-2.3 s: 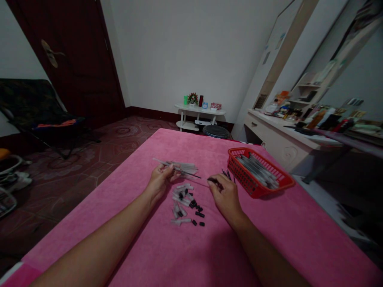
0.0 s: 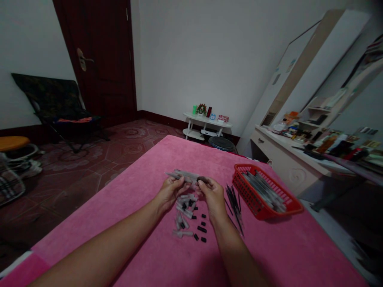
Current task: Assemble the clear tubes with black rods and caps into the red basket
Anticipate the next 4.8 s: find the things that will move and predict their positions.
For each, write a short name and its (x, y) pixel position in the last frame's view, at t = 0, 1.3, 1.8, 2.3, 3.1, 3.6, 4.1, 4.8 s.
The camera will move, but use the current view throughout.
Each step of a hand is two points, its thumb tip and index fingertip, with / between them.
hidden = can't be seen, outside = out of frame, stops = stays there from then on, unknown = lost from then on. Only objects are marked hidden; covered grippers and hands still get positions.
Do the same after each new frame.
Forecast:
clear pen tube: (180, 179) (182, 183) (182, 182) (182, 182) (183, 183) (179, 174) (187, 176) (193, 187)
clear pen cap: hidden hidden hidden hidden hidden (190, 207) (207, 188) (215, 186)
left hand: (185, 178)/(186, 178) (190, 184)/(187, 182) (189, 183)/(188, 182) (189, 183)/(189, 182) (189, 184)/(190, 183) (184, 175)/(186, 176) (188, 179)/(192, 177) (194, 187)/(198, 187)
right hand: (198, 182)/(198, 180) (199, 185)/(196, 192) (197, 186)/(196, 189) (197, 187)/(195, 193) (196, 189)/(194, 193) (195, 206)/(189, 202) (207, 189)/(203, 186) (217, 186)/(211, 184)

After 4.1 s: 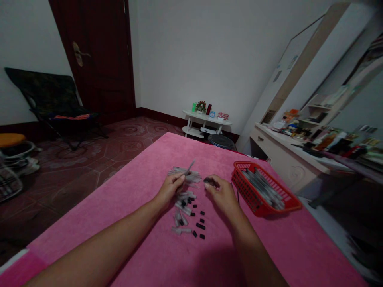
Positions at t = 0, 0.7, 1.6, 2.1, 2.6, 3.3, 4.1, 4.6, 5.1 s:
clear pen tube: (186, 173) (192, 184) (193, 187) (199, 189) hidden hidden hidden hidden hidden
clear pen cap: (206, 185) (214, 183) (206, 185) (209, 189) hidden hidden hidden hidden hidden
black pen refill rod: hidden hidden hidden hidden (230, 216) (230, 216) (224, 203) (220, 195) (200, 190)
left hand: (187, 176)/(191, 174) (193, 185)/(197, 184) (195, 187)/(198, 189) (192, 191)/(196, 188) (183, 181)/(187, 178) (182, 184)/(186, 184) (184, 180)/(189, 176) (179, 170)/(178, 170) (176, 168)/(177, 170)
right hand: (206, 186)/(202, 183) (216, 184)/(211, 181) (211, 186)/(206, 185) (213, 188)/(211, 190) unknown

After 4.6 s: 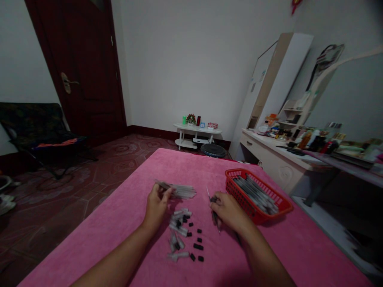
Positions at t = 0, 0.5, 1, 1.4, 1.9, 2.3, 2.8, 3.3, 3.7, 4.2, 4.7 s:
clear pen tube: (163, 186) (164, 188) (166, 189) (167, 190) (166, 189) (173, 196) (176, 198) (171, 190) (168, 188) (167, 188) (169, 192)
black pen refill rod: (213, 209) (193, 206) (188, 207) (190, 206) (200, 197) (208, 194) (198, 197) (184, 187) (177, 184) hidden hidden
left hand: (170, 188)/(169, 188) (168, 186)/(169, 188) (173, 187)/(172, 188) (173, 188)/(173, 189) (172, 188)/(172, 189) (177, 190)/(180, 192) (180, 192)/(182, 194) (170, 190)/(171, 188) (166, 190)/(167, 186) (164, 189)/(167, 184) (172, 189)/(173, 190)
right hand: (213, 205)/(212, 208) (198, 217)/(194, 217) (196, 220)/(191, 219) (200, 216)/(194, 216) (198, 199)/(201, 202) (199, 194)/(200, 195) (197, 198)/(193, 197) (197, 197)/(197, 193) (194, 221)/(188, 220) (193, 225)/(186, 223) (196, 204)/(191, 204)

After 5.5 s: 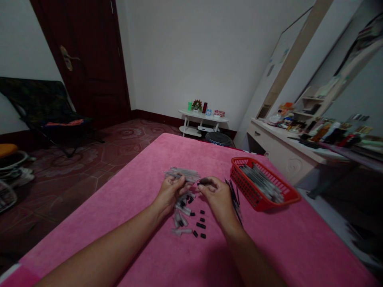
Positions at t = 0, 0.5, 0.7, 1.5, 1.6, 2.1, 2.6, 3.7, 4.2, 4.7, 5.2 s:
clear pen tube: (179, 180) (180, 182) (181, 182) (184, 183) (185, 183) (184, 183) (184, 183) (187, 176) (189, 181) (192, 186) (192, 188)
clear pen cap: hidden hidden hidden hidden hidden hidden hidden (204, 188) (215, 182) (213, 184) (203, 189)
left hand: (187, 177)/(185, 177) (189, 178)/(189, 180) (190, 179)/(190, 180) (191, 181)/(191, 181) (191, 182)/(192, 182) (190, 180)/(191, 180) (191, 182)/(190, 184) (187, 179)/(191, 175) unknown
right hand: (200, 185)/(201, 183) (199, 186)/(199, 185) (199, 186)/(199, 185) (200, 184)/(200, 189) (202, 183)/(200, 196) (199, 185)/(199, 191) (199, 183)/(198, 196) (204, 190)/(202, 190) (215, 183)/(213, 182) (214, 185)/(211, 182) (208, 188)/(203, 190)

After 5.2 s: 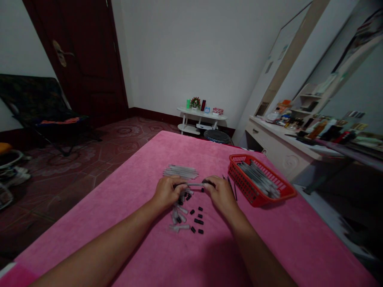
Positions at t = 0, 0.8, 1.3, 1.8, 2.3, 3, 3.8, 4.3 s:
clear pen tube: (190, 185) (204, 167) (261, 170) hidden hidden hidden hidden hidden
clear pen cap: (200, 186) (220, 169) hidden hidden hidden hidden hidden hidden
clear pen tube: hidden hidden hidden hidden (172, 168) (171, 169) (172, 169) (169, 160)
black pen refill rod: hidden hidden hidden hidden hidden (194, 186) (187, 169) hidden
left hand: (186, 185)/(190, 188) (184, 176)/(185, 163) (180, 179)/(185, 178) (179, 179)/(183, 177) (177, 170)/(175, 168) (178, 169)/(177, 171) (174, 167)/(173, 169) (168, 158)/(170, 157)
right hand: (206, 184)/(201, 187) (225, 171)/(224, 171) (277, 168)/(278, 167) (202, 189)/(198, 188) (223, 187)/(224, 187) (201, 190)/(197, 191) (214, 170)/(210, 170) (205, 187)/(203, 184)

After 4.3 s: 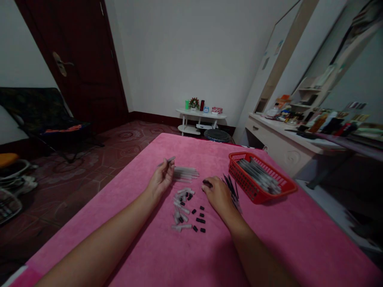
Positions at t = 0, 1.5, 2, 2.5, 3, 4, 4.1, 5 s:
clear pen tube: (169, 162) (179, 165) (182, 165) (184, 166) (183, 166) (182, 165) (182, 166) (177, 161)
small black end cap: (203, 188) (198, 164) (198, 165) (198, 168) (197, 168) (195, 168) (195, 168) hidden
left hand: (168, 160)/(169, 159) (185, 164)/(182, 164) (187, 165)/(182, 164) (188, 165)/(183, 165) (187, 165)/(183, 165) (187, 166)/(182, 166) (187, 166)/(182, 165) (179, 159)/(182, 156)
right hand: (205, 186)/(204, 184) (200, 165)/(199, 163) (200, 166)/(199, 165) (200, 164)/(199, 174) (197, 165)/(197, 173) (197, 167)/(197, 173) (197, 168)/(197, 173) (189, 189)/(191, 190)

